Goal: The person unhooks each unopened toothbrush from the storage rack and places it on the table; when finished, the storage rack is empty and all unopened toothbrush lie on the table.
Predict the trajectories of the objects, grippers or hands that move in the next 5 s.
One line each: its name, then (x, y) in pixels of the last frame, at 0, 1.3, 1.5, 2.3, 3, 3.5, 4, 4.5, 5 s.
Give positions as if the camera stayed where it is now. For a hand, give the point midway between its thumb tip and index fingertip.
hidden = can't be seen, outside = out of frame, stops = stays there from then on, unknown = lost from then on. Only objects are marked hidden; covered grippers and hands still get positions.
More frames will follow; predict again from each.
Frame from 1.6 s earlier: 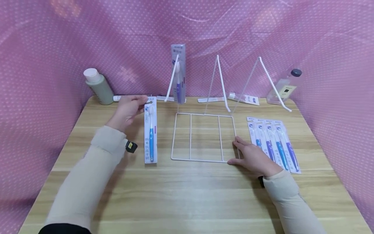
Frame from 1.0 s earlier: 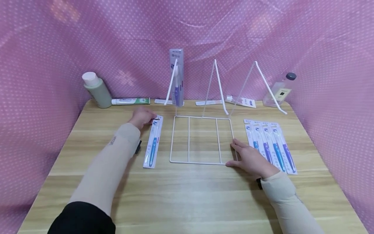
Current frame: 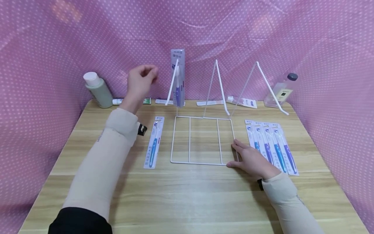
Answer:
purple toothbrush in blister pack: (178, 79) (176, 85) (176, 87) (167, 121) (143, 130) (136, 132) (140, 139) (143, 140) (144, 141)
left hand: (156, 71) (170, 58) (169, 61) (159, 92) (132, 90) (131, 100) (139, 112) (143, 115) (143, 118)

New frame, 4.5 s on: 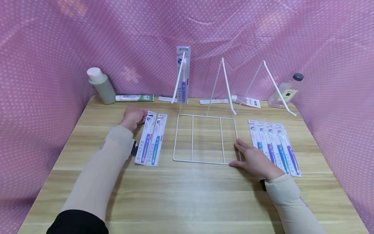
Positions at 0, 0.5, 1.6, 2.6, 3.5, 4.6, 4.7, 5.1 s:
purple toothbrush in blister pack: (183, 76) (183, 76) (183, 76) (180, 87) (159, 135) (136, 137) stops
left hand: (145, 113) (145, 115) (170, 49) (176, 60) (162, 100) (136, 110) (138, 112) (139, 114)

